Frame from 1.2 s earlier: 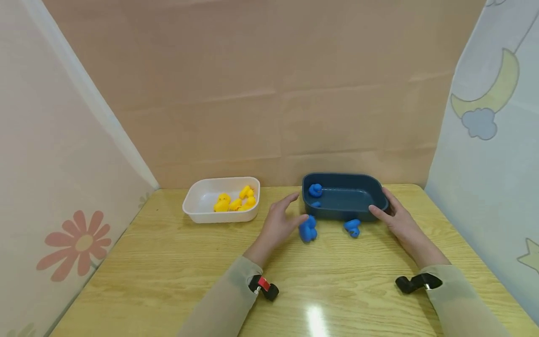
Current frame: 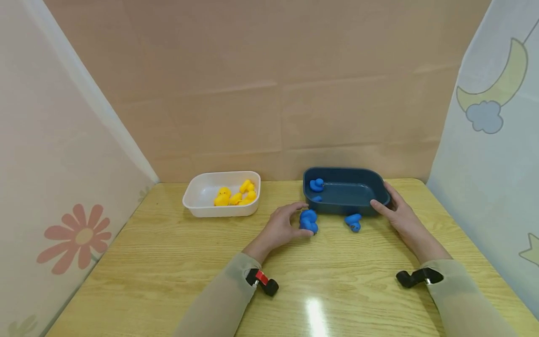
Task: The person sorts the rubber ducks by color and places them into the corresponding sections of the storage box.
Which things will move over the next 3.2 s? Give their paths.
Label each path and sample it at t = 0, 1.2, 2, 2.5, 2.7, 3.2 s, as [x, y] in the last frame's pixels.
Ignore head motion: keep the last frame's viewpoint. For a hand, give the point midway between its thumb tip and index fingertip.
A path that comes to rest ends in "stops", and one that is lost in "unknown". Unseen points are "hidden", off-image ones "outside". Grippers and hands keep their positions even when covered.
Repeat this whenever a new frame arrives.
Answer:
blue rubber duck: [308, 226] [308, 226] [305, 207] [311, 199] [313, 197] [319, 191]
left hand: [316, 221] [313, 228] [311, 209] [317, 203] [320, 199] [327, 193]

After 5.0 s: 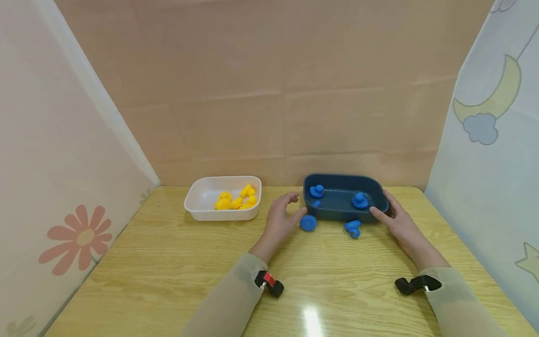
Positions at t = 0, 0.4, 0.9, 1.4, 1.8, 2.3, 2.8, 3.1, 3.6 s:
left hand: [307, 201] [309, 209] [314, 216] [313, 219] [312, 221] [312, 221] [312, 224] [311, 222] [310, 217]

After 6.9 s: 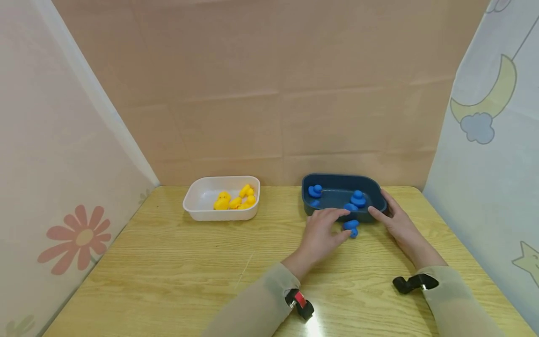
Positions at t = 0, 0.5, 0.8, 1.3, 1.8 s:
left hand: [358, 225] [363, 230] [364, 232] [365, 236] [367, 236]

